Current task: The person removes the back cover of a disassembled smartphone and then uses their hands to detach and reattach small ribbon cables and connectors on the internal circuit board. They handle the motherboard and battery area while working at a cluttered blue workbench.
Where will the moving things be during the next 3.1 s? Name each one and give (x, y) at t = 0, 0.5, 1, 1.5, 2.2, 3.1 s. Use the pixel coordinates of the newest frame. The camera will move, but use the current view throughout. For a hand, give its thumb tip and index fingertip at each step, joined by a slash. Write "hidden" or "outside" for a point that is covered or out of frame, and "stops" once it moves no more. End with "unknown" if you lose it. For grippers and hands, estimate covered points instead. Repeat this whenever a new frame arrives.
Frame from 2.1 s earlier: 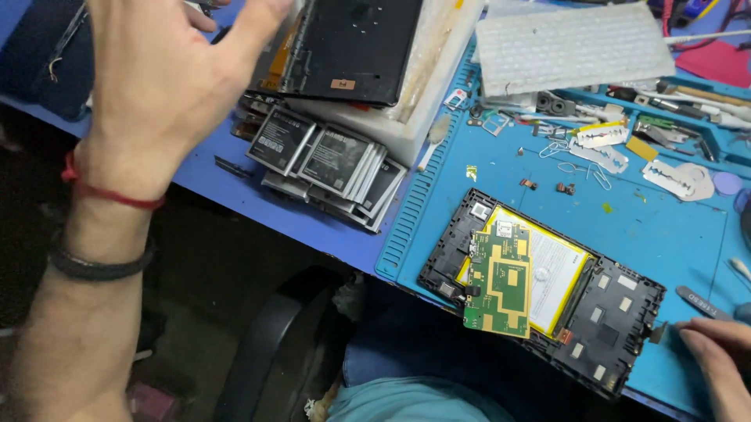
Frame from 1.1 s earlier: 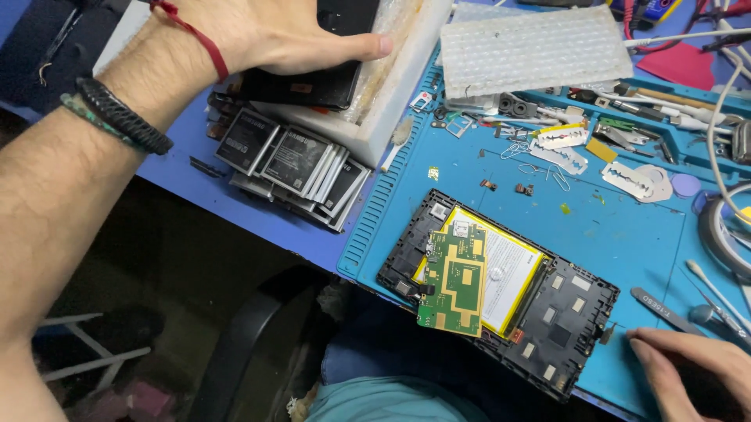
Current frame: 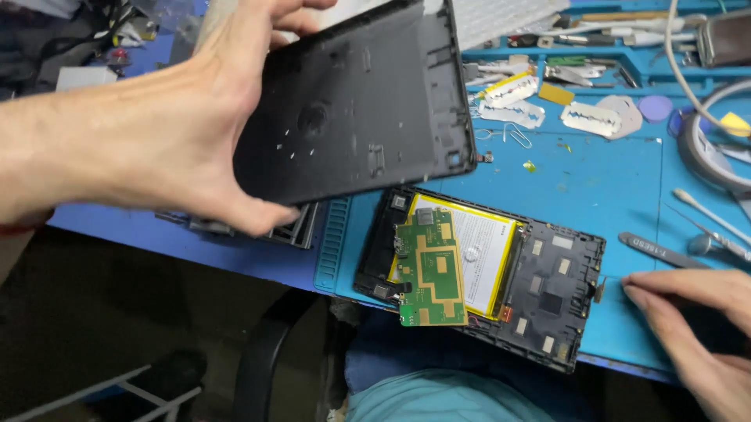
black plastic back cover: (350, 108) (434, 188) (453, 201) (453, 182) (445, 180) (432, 240)
left hand: (295, 221)/(324, 19) (342, 279)/(461, 80) (346, 277)/(493, 86) (356, 264)/(486, 74) (344, 262)/(472, 78) (344, 305)/(477, 109)
right hand: (642, 295)/(636, 279) (627, 294)/(621, 269) (623, 297)/(622, 276) (612, 298)/(606, 278) (604, 312)/(592, 274) (616, 299)/(613, 278)

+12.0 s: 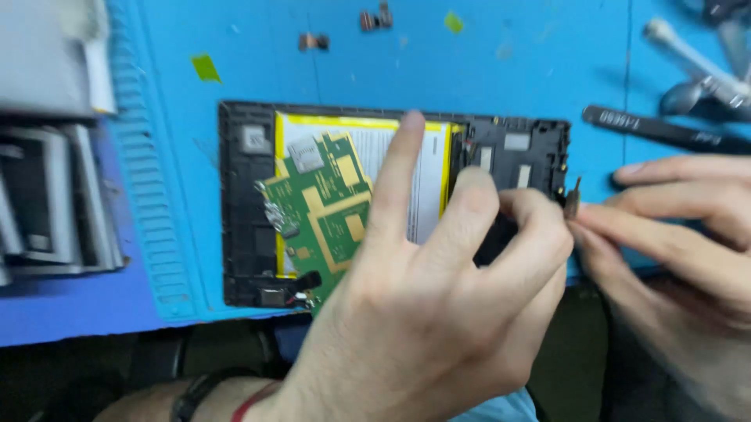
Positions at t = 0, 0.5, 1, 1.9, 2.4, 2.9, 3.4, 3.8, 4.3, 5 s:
larger camera module with ribbon connector: (375, 19) (375, 19) (375, 19) (375, 19) (375, 19) (375, 19) (375, 19) (375, 19) (375, 19) (371, 44)
left hand: (545, 271)/(523, 235) (532, 321)/(558, 228) (498, 350)/(571, 213) (578, 306)/(597, 219) (611, 365)/(603, 222) (495, 340)/(472, 263) (377, 327)/(331, 288) (305, 209)/(262, 189) (176, 187)/(183, 190) (193, 128)/(109, 25)
right hand: (577, 220)/(583, 207) (575, 254)/(578, 227) (587, 228)/(594, 217) (626, 273)/(615, 252) (627, 278)/(614, 255) (605, 272)/(596, 250) (584, 262)/(582, 213) (630, 246)/(603, 210) (433, 15)/outside (401, 28)/(418, 22)

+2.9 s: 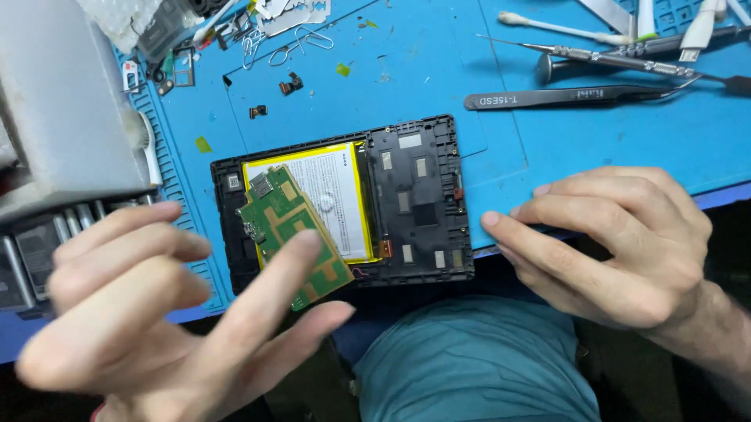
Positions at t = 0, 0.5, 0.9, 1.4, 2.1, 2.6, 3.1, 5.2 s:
larger camera module with ribbon connector: (290, 83) (290, 83) (290, 83) (290, 83) (296, 89) (398, 107) (459, 112) hidden
left hand: (346, 301)/(312, 243) (248, 294)/(227, 272) (203, 223)/(177, 215) (107, 220)/(117, 222) (136, 187)/(58, 153) (144, 201)/(109, 191) (144, 204)/(142, 211) (143, 242)/(133, 248)
right hand: (502, 240)/(490, 222) (477, 234)/(473, 190) (536, 213)/(520, 183) (303, 69)/(300, 53) (299, 81)/(307, 74) (410, 116)/(403, 90) (451, 129)/(475, 116) unknown

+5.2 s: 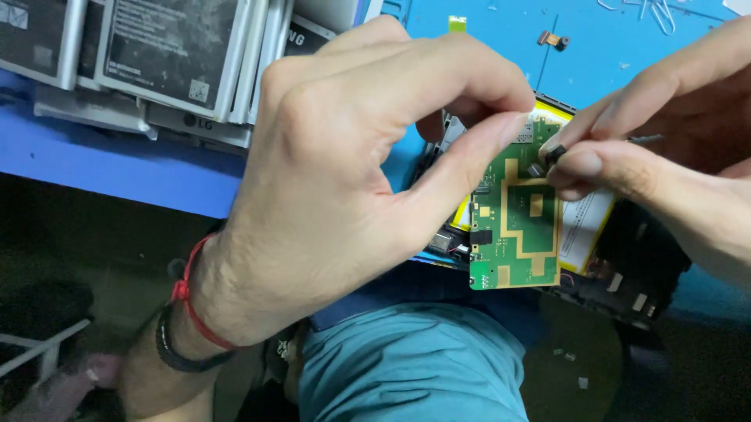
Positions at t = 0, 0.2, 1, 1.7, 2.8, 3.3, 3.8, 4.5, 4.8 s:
larger camera module with ribbon connector: hidden (564, 155) (569, 161) (570, 149) (627, 149) (544, 227) (493, 225) (485, 225) (489, 217)
left hand: (527, 165)/(514, 166) (569, 156)/(557, 157) (555, 147)/(559, 151) (550, 140)/(555, 151) (490, 183)/(470, 189) (526, 205)/(507, 220) (486, 194)/(468, 224) (479, 194)/(462, 218) (485, 179)/(462, 191)

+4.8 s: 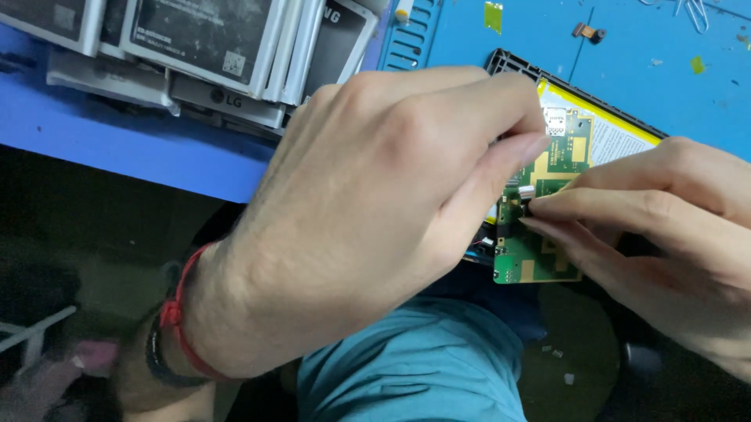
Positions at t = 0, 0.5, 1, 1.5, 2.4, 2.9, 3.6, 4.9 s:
larger camera module with ribbon connector: (524, 203) (517, 197) (537, 202) (554, 189) (623, 74) stops
small camera module with copper ribbon: (589, 33) (589, 33) (589, 33) (589, 33) (589, 33) (634, 48) outside outside
left hand: (527, 162)/(498, 176) (509, 175)/(468, 176) (503, 169)/(481, 178) (470, 149)/(466, 185) (467, 155)/(477, 170) (525, 134)/(537, 117) (673, 212)/(690, 205) (700, 232)/(685, 231)
right hand: (535, 222)/(542, 193) (534, 222)/(531, 192) (547, 229)/(551, 195) (571, 202)/(570, 169) (628, 48)/(634, 31) (638, 71)/(643, 54) (660, 207)/(746, 176) (664, 228)/(669, 153)

